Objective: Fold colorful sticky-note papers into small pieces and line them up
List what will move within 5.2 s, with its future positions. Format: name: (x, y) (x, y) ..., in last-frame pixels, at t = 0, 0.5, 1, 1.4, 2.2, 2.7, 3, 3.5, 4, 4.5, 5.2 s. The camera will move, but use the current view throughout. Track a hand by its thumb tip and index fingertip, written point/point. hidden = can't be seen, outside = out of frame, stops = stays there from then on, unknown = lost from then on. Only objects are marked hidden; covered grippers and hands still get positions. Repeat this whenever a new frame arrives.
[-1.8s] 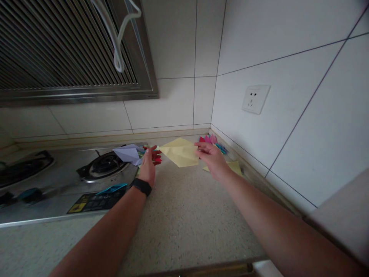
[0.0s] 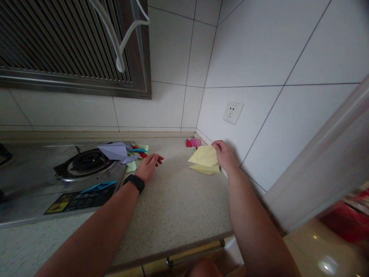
large yellow creased paper: (204, 156) (206, 162) (206, 167) (203, 169) (202, 168) (202, 168) (208, 166) stops
small folded purple paper: (129, 159) (129, 159) (129, 159) (129, 159) (129, 159) (129, 159) (129, 159) (129, 159) hidden hidden (149, 156)
left hand: (159, 155)/(163, 160) (160, 156)/(164, 162) (162, 157)/(166, 164) (163, 158)/(166, 165) (164, 159)/(167, 165) (164, 159)/(166, 167) (164, 159)/(166, 167) (170, 165)/(171, 172) (153, 155)/(154, 156) (129, 161)/(129, 156) (146, 160)/(147, 158)
right hand: (215, 145)/(212, 145) (214, 149)/(211, 150) (212, 154)/(210, 155) (198, 166)/(196, 162) (200, 167)/(198, 166) (205, 166)/(201, 166) (205, 166)/(201, 166) (195, 159)/(189, 160) (188, 163)/(183, 164) stops

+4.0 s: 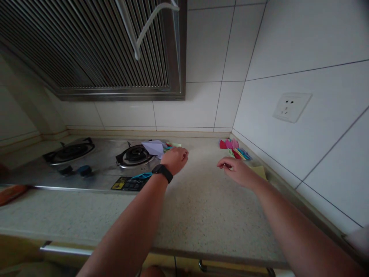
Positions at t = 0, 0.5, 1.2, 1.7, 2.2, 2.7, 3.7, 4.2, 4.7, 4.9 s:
small folded purple paper: hidden hidden (183, 156) (206, 171) (204, 170) (208, 173) (207, 181) stops
left hand: (187, 155)/(187, 156) (165, 158)/(165, 154) (180, 159)/(181, 157) (200, 174)/(203, 172) (201, 174)/(202, 167) (203, 174)/(204, 172) (205, 179)/(205, 179) (205, 180)/(204, 180) (203, 179)/(204, 180) (202, 179)/(203, 180)
right hand: (225, 167)/(218, 167) (224, 168)/(218, 168) (226, 166)/(220, 167) (215, 173)/(213, 172) (216, 171)/(213, 170) (212, 176)/(210, 173) (210, 180)/(208, 180) (209, 181)/(208, 182) (213, 182)/(208, 181) (214, 182)/(209, 182)

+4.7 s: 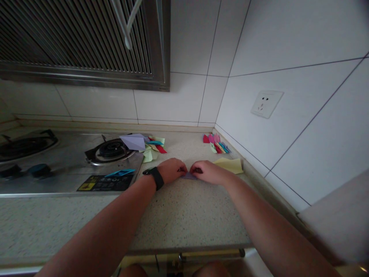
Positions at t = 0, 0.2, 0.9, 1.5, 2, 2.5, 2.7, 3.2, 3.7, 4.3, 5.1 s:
small folded purple paper: (189, 176) (189, 176) (189, 176) (189, 170) stops
left hand: (185, 173)/(186, 173) (184, 173)/(185, 174) (185, 174)/(186, 176) (184, 168)/(186, 168) (186, 168)/(186, 168) (187, 169)/(186, 169) (187, 169)/(186, 169) (185, 167)/(185, 168) (184, 166)/(185, 167) (186, 169)/(185, 168) (187, 170)/(186, 168)
right hand: (195, 175)/(190, 175) (196, 175)/(191, 175) (196, 176)/(193, 177) (194, 170)/(192, 169) (195, 170)/(193, 170) (195, 171)/(192, 170) (193, 171)/(192, 170) (193, 168)/(192, 169) (195, 168)/(195, 169) (197, 169)/(197, 168) (194, 171)/(193, 168)

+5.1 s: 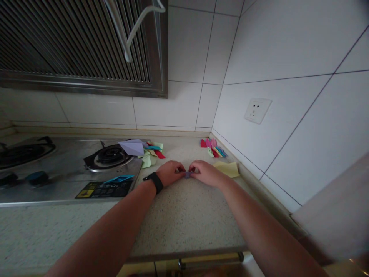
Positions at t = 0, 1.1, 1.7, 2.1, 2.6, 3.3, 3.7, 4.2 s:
small folded purple paper: (187, 175) (186, 170) (187, 169) (188, 170) (189, 171) (187, 164) stops
left hand: (185, 174)/(184, 173) (184, 171)/(186, 170) (185, 171)/(186, 170) (186, 171)/(184, 169) (187, 170)/(185, 170) (186, 165)/(187, 164) stops
right hand: (191, 175)/(190, 173) (191, 171)/(191, 172) (193, 172)/(191, 170) (191, 172)/(191, 171) (192, 169)/(190, 171) (193, 165)/(190, 165) (191, 167)/(188, 166) (190, 167)/(188, 166)

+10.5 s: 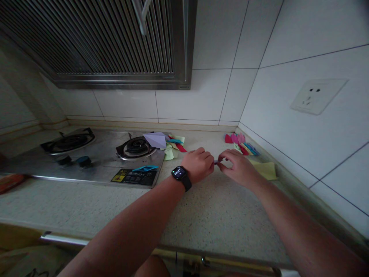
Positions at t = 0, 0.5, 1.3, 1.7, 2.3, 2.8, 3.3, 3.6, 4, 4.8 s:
left hand: (213, 163)/(210, 164) (211, 162)/(210, 164) (211, 163)/(210, 165) (213, 165)/(212, 166) (215, 169)/(210, 171) (212, 165)/(210, 166) (211, 162)/(211, 163) (211, 159)/(209, 159) (209, 159)/(212, 156) (213, 161)/(211, 160)
right hand: (220, 164)/(220, 162) (221, 164)/(220, 164) (220, 166)/(219, 165) (219, 165)/(221, 166) (219, 168)/(220, 171) (221, 166)/(220, 165) (221, 161)/(221, 168) (223, 157)/(226, 167) (223, 157)/(227, 168) (224, 157)/(222, 160)

